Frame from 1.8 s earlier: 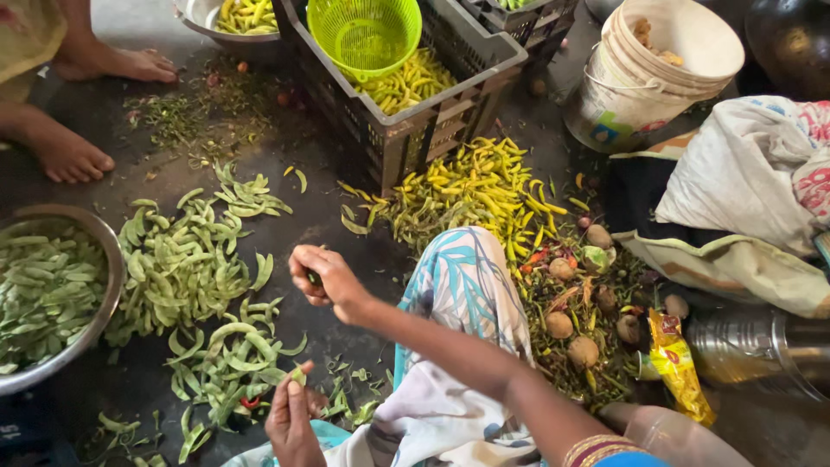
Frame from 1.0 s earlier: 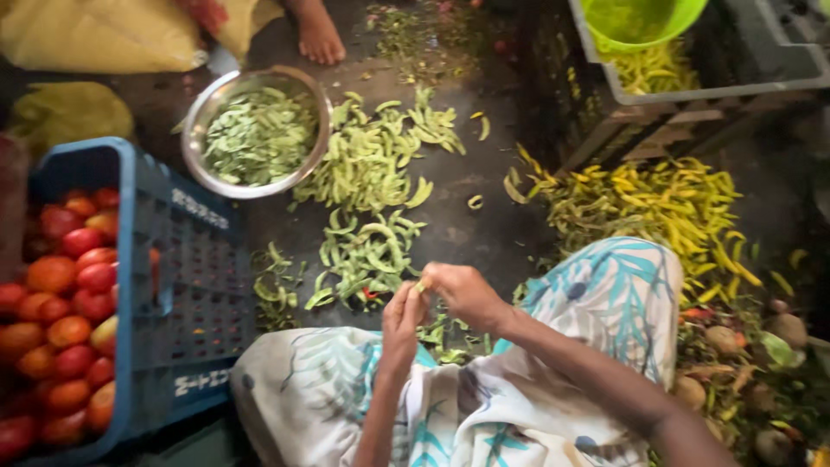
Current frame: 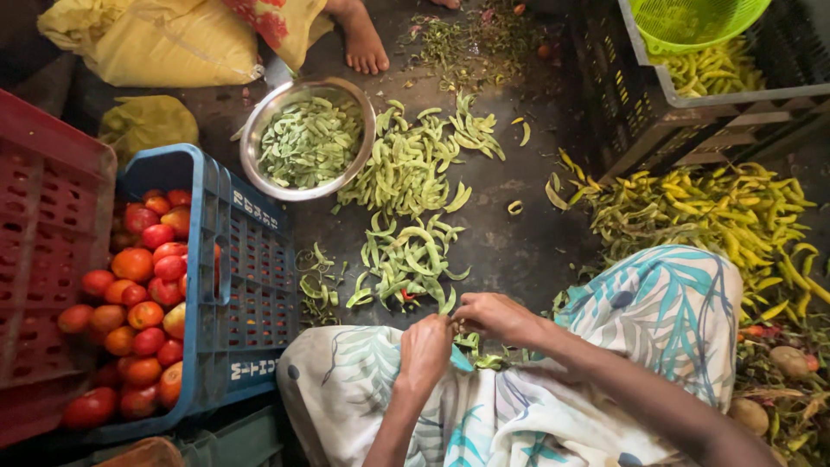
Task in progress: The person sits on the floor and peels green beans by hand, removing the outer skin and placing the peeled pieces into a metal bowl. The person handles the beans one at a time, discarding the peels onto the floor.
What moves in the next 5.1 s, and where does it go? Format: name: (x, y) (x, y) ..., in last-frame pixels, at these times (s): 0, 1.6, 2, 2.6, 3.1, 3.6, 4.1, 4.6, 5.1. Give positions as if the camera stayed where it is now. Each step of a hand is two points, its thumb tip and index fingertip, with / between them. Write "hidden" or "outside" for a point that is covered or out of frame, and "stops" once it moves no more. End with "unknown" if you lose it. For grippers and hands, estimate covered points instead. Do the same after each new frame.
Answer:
flat green bean pod: hidden hidden hidden (433, 304) (445, 318) (446, 313) (458, 335) (432, 307) hidden
handful of green bean pieces: hidden hidden hidden hidden hidden hidden hidden (488, 281) (510, 287)
left hand: (452, 325)/(448, 327) (402, 313)/(385, 295) (401, 311)/(383, 294) (420, 310)/(424, 296) (444, 325)/(443, 326) (442, 322)/(434, 295) (454, 333)/(457, 336) (430, 315)/(442, 310) (446, 307)/(436, 302)

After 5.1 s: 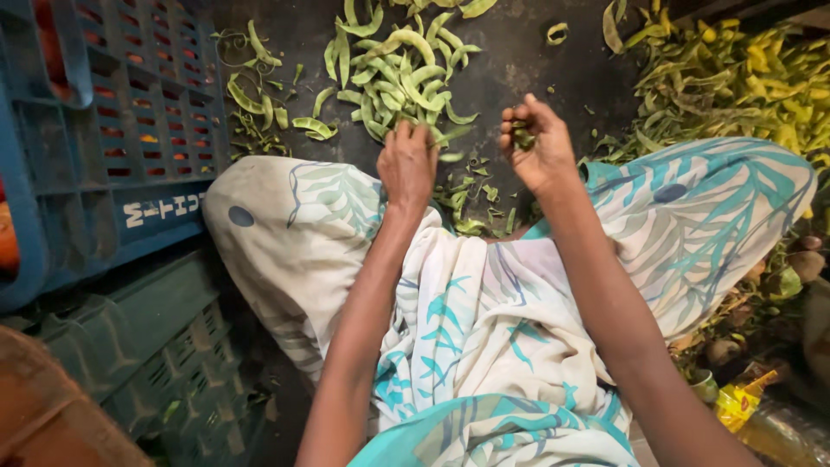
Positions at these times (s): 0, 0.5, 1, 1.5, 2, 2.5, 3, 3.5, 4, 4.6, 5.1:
flat green bean pod: (454, 134) (449, 143) (437, 153) (435, 144) (442, 160) hidden hidden hidden hidden hidden hidden
handful of green bean pieces: (521, 136) (507, 141) (491, 146) (475, 151) (487, 149) (499, 146) (496, 148) (493, 149) (491, 150) hidden hidden
flat green bean pod: hidden hidden hidden hidden hidden hidden hidden (447, 139) (455, 163) (433, 160) (449, 158)
left hand: (434, 144)/(423, 134) (437, 153)/(431, 148) (431, 163)/(433, 161) (426, 159)/(418, 116) (434, 162)/(443, 171) (421, 164)/(427, 151) (429, 167)/(419, 157) (439, 159)/(441, 138) (435, 169)/(433, 165) (419, 158)/(432, 166) (446, 175)/(450, 162)
right hand: (530, 98)/(524, 114) (461, 139)/(463, 134) (455, 160)/(453, 152) (474, 123)/(462, 131) (458, 169)/(451, 166) (490, 120)/(488, 134) (455, 166)/(457, 158) (449, 161)/(445, 166) (469, 117)/(462, 141) (458, 168)/(444, 155) (454, 158)/(443, 160)

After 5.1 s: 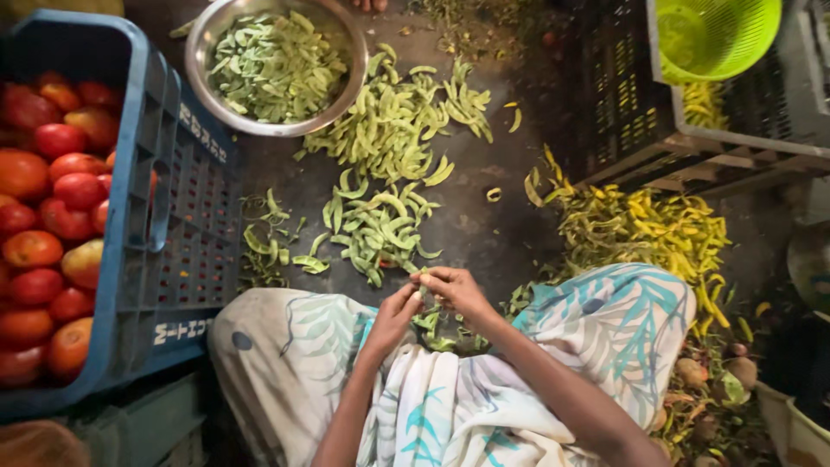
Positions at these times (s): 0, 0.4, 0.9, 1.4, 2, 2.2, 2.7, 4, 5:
small red chili: (385, 263) (385, 263) (385, 263) (385, 263) (436, 228) (431, 231) (410, 243) (403, 243) (403, 243)
handful of green bean pieces: hidden hidden (446, 275) (384, 145) hidden hidden hidden hidden hidden
flat green bean pod: hidden hidden hidden hidden hidden hidden hidden (437, 245) (384, 265)
left hand: (418, 297)/(421, 285) (409, 294)/(409, 293) (370, 273)/(360, 253) (365, 269)/(348, 250) (360, 259)/(358, 244) (373, 266)/(372, 247) (377, 269)/(378, 259) (350, 275)/(326, 257) (381, 276)/(388, 256)
right hand: (424, 282)/(415, 284) (426, 294)/(422, 290) (444, 247)/(437, 247) (383, 159)/(378, 138) (430, 233)/(423, 223) (423, 244)/(417, 235) (430, 245)/(429, 214) (435, 241)/(434, 236) (448, 244)/(439, 244)

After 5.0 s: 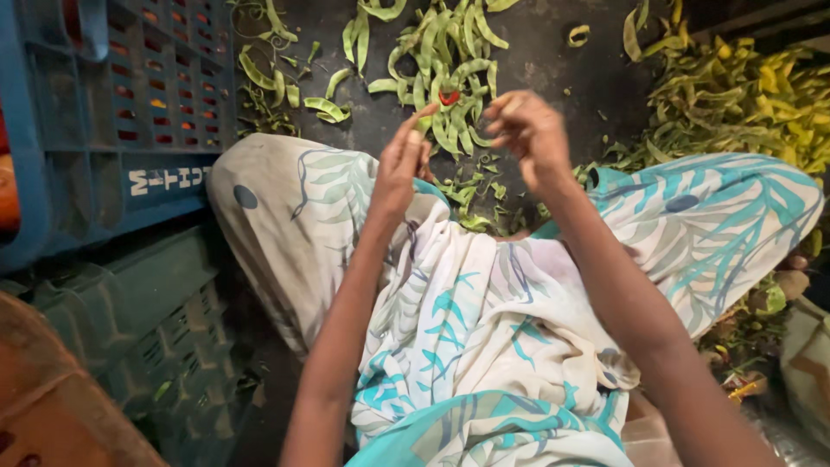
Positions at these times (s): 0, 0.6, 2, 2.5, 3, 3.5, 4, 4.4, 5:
flat green bean pod: (421, 126) (450, 156) (503, 125) hidden hidden hidden hidden hidden hidden
flat green bean pod: hidden hidden hidden (460, 133) (454, 153) (453, 154) (452, 155) (459, 158) (448, 150)
left hand: (417, 140)/(427, 115) (447, 158)/(451, 173) (383, 121)/(384, 101) (433, 138)/(432, 133) (445, 158)/(445, 152) (413, 133)/(411, 137) (438, 152)/(445, 147) (455, 162)/(459, 171) (437, 158)/(435, 153)
right hand: (507, 104)/(494, 104) (459, 167)/(457, 162) (509, 108)/(497, 129) (514, 123)/(503, 114) (454, 165)/(468, 153) (464, 166)/(465, 156) (461, 174)/(459, 159) (463, 167)/(472, 165) (467, 182)/(462, 167)

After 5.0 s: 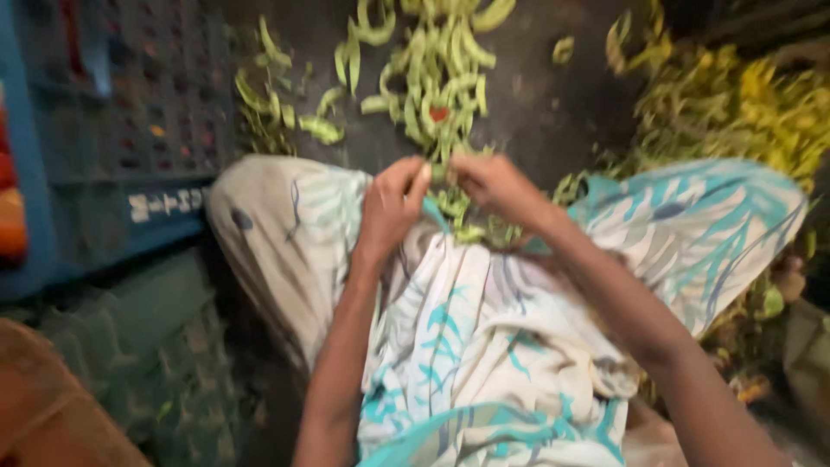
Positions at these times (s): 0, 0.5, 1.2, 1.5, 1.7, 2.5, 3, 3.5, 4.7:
flat green bean pod: (438, 170) (440, 192) hidden hidden hidden hidden hidden hidden hidden
flat green bean pod: hidden hidden (409, 169) (432, 167) (432, 180) (424, 164) (439, 180) (442, 184) (492, 169)
left hand: (427, 179)/(426, 174) (440, 197)/(434, 194) (409, 180)/(418, 167) (429, 189)/(421, 152) (430, 190)/(429, 157) (412, 162)/(423, 178) (430, 172)/(446, 170) (442, 187)/(440, 192) (426, 182)/(421, 177)
right hand: (459, 200)/(453, 186) (455, 200)/(456, 197) (510, 129)/(499, 138) (448, 179)/(439, 158) (446, 179)/(434, 169) (443, 178)/(442, 169) (461, 178)/(458, 171) (456, 184)/(455, 174) (492, 165)/(490, 165)

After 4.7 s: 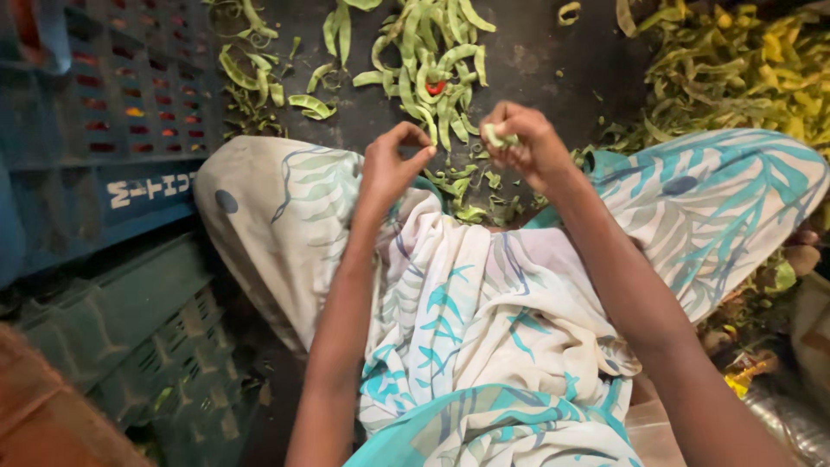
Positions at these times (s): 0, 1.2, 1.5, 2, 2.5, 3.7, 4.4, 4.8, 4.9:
flat green bean pod: hidden (451, 107) (444, 113) (412, 129) (448, 119) (451, 157) (450, 163) (448, 156) hidden
left hand: (426, 153)/(421, 148) (415, 140)/(420, 133) (423, 136)/(427, 133) (408, 128)/(411, 126) (428, 146)/(444, 146) (419, 138)/(410, 105) (444, 159)/(445, 157) (452, 167)/(455, 150) (453, 169)/(452, 161)
right hand: (497, 131)/(494, 132) (442, 139)/(456, 134) (435, 137)/(437, 138) (451, 133)/(450, 133) (469, 107)/(474, 111) (478, 130)/(473, 128) (518, 78)/(504, 92) (453, 158)/(452, 159) (453, 164)/(453, 161)

